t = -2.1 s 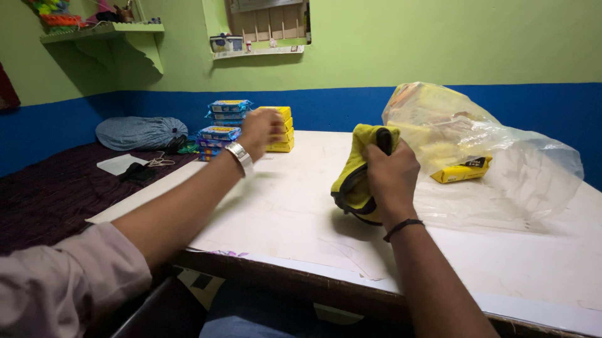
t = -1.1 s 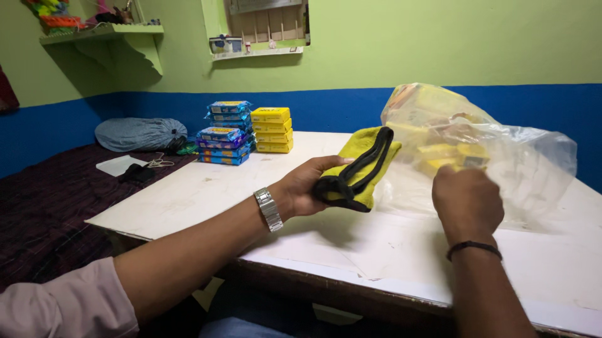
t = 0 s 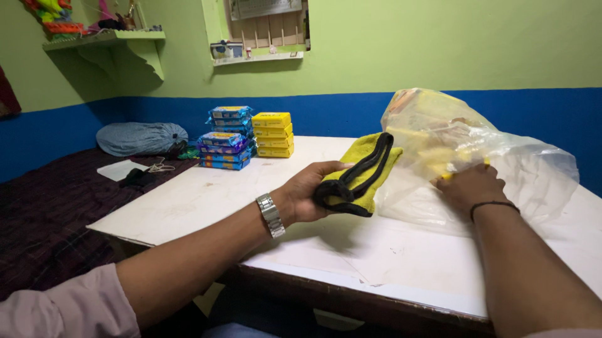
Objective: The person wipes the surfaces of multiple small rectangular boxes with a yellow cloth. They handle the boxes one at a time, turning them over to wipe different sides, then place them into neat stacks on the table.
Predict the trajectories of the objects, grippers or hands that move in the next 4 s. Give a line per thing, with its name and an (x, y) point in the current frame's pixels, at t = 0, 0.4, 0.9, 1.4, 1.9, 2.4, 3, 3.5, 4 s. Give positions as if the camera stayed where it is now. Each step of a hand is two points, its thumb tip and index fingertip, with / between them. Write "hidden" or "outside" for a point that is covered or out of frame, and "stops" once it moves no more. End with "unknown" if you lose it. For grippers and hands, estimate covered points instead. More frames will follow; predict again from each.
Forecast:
yellow cloth with black trim: (362, 176) (361, 176) (361, 175) (357, 172) (347, 158) (349, 166) (362, 172) (352, 171) (388, 168)
yellow No.1 soap box: (463, 167) (455, 172) (445, 177) (440, 197) (402, 199) (379, 183) hidden hidden (336, 160)
left hand: (349, 164)/(363, 172) (348, 164)/(363, 172) (348, 164)/(363, 172) (345, 162)/(356, 171) (332, 151)/(347, 157) (343, 158)/(353, 161) (334, 159)/(339, 173) (328, 159)/(339, 166) (318, 151)/(325, 156)
right hand: (433, 183)/(459, 164) (442, 176)/(456, 170) (455, 178)/(485, 171) (432, 180)/(438, 188) (389, 178)/(385, 179) (376, 156)/(361, 159) (375, 154)/(368, 160) (367, 154)/(358, 162) (396, 145)/(385, 146)

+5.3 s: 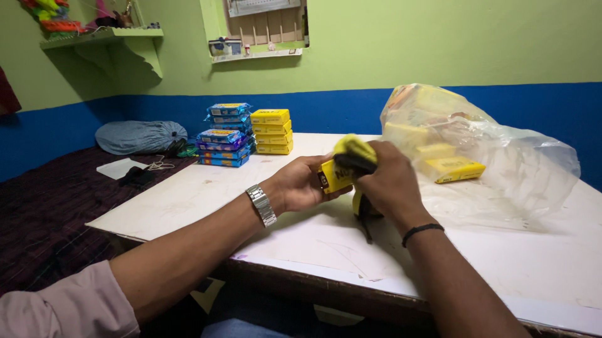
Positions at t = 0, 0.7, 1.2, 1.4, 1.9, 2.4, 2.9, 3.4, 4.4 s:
yellow cloth with black trim: (357, 169) (361, 168) (364, 166) (339, 183) (361, 176) stops
yellow No.1 soap box: (337, 176) (334, 173) (332, 171) (329, 163) (332, 172) (333, 168) (332, 173) (331, 164) (337, 172)
left hand: (330, 155)/(345, 164) (321, 154)/(338, 166) (319, 157)/(334, 168) (321, 155)/(337, 164) (323, 155)/(338, 164) (322, 153)/(337, 159) (325, 154)/(338, 163) (321, 148)/(335, 154) (323, 150)/(342, 163)
right hand: (358, 178)/(363, 150) (362, 170)/(365, 157) (363, 166)/(365, 148) (337, 192)/(337, 173) (360, 176)/(360, 163) (366, 170)/(367, 159) (365, 170)/(367, 153) (362, 171)/(365, 165) (367, 171)/(368, 158)

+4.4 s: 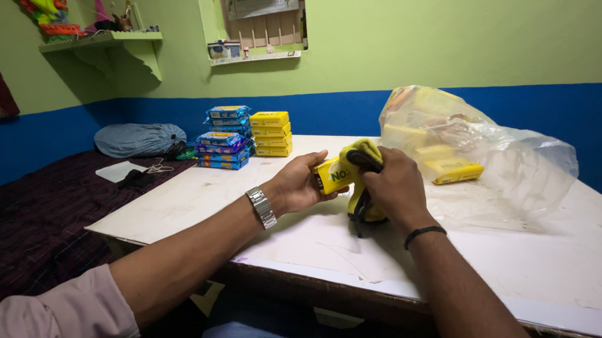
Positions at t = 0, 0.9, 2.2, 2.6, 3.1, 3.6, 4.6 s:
yellow cloth with black trim: (360, 174) (356, 169) (352, 166) (331, 186) (335, 187) (374, 169) (360, 173)
yellow No.1 soap box: (336, 174) (334, 175) (332, 173) (332, 162) (330, 164) (337, 170) (330, 162)
left hand: (322, 152)/(341, 164) (321, 152)/(342, 168) (315, 147)/(338, 163) (317, 146)/(340, 161) (314, 146)/(339, 159) (338, 177)/(337, 166) (338, 175)/(337, 160)
right hand: (366, 172)/(367, 159) (361, 176)/(362, 151) (361, 175)/(354, 139) (332, 198)/(324, 172) (341, 195)/(338, 178) (382, 163)/(383, 151) (358, 173)/(362, 160)

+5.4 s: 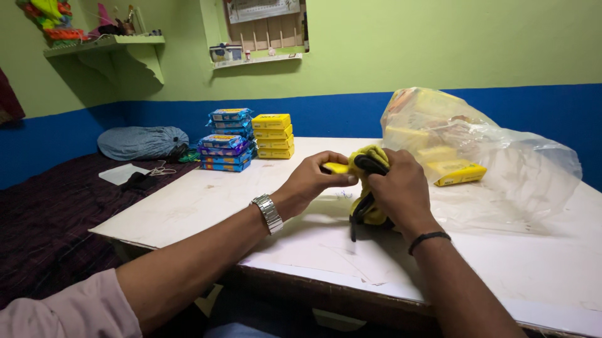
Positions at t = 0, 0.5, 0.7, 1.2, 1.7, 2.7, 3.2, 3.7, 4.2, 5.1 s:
yellow cloth with black trim: (367, 178) (367, 178) (351, 178) (353, 171) (365, 173) (358, 169) (375, 174) (374, 176) (372, 176) (371, 184)
yellow No.1 soap box: (337, 168) (337, 157) (326, 156) (331, 163) (340, 151) (331, 160) (340, 155) (338, 160) (334, 158) (325, 152)
left hand: (352, 181)/(349, 162) (349, 177)/(332, 140) (347, 176)/(335, 144) (349, 180)/(345, 150) (350, 169)/(342, 144) (344, 171)/(342, 154) (337, 167)/(338, 151) (336, 166)/(341, 150) (329, 149)/(328, 151) (312, 143)/(328, 148)
right hand: (371, 174)/(373, 159) (369, 173)/(369, 157) (355, 177)/(354, 156) (363, 176)/(358, 153) (372, 173)/(368, 147) (362, 170)/(359, 151) (386, 166)/(385, 150) (380, 158)/(377, 151) (376, 161)/(373, 147) (378, 170)/(375, 165)

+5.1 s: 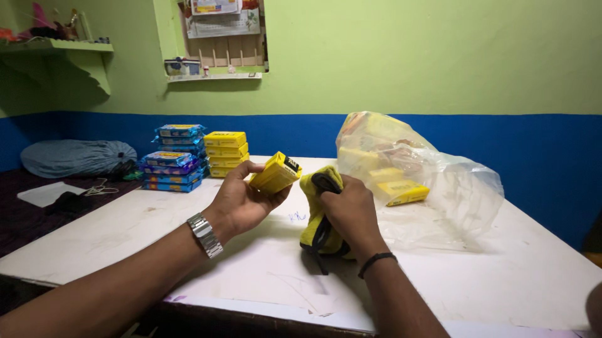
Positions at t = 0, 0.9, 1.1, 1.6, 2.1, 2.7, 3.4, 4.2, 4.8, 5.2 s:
yellow cloth with black trim: (320, 208) (320, 203) (320, 201) (313, 206) (307, 212) (313, 209) (312, 209) (311, 209) (318, 212) (311, 211)
yellow No.1 soap box: (276, 175) (288, 186) (287, 188) (284, 200) (279, 189) (279, 184) (278, 182) (283, 187) (290, 183) (285, 181)
left hand: (261, 166)/(279, 171) (280, 170)/(291, 184) (285, 178)/(294, 187) (284, 185)/(291, 194) (275, 181)/(285, 188) (275, 180)/(281, 188) (273, 171)/(284, 182) (275, 161)/(306, 185) (273, 162)/(295, 168) (271, 163)/(293, 168)
right hand: (326, 194)/(324, 188) (327, 187)/(324, 176) (331, 188)/(328, 175) (325, 199)/(317, 179) (314, 205)/(304, 189) (319, 197)/(310, 185) (317, 199)/(313, 186) (318, 196)/(315, 181) (324, 196)/(325, 188) (321, 197)/(320, 186)

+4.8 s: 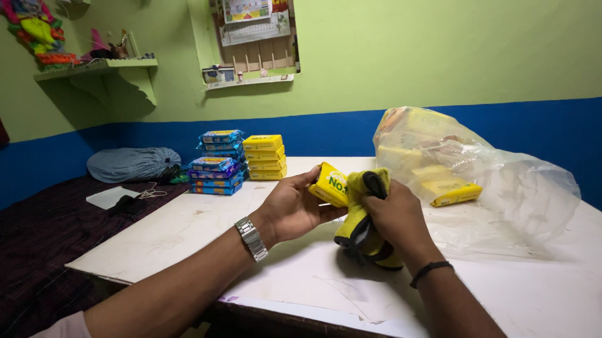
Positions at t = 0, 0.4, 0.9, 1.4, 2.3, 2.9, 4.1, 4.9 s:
yellow cloth with black trim: (361, 216) (354, 214) (354, 214) (354, 216) (365, 211) (365, 215) (363, 217) (373, 200)
yellow No.1 soap box: (332, 186) (327, 184) (323, 183) (308, 183) (328, 185) stops
left hand: (315, 166)/(337, 171) (313, 166)/(334, 171) (323, 179)/(332, 180) (302, 183)/(303, 186) (320, 189)/(323, 186) (322, 189)/(326, 189) (322, 183)/(324, 186) (319, 183)/(322, 187)
right hand: (368, 199)/(368, 191) (364, 200)/(362, 188) (361, 203)/(358, 190) (363, 204)/(359, 192) (370, 189)/(376, 185) (365, 192)/(364, 192) (364, 195)/(363, 193) (383, 172)/(380, 173)

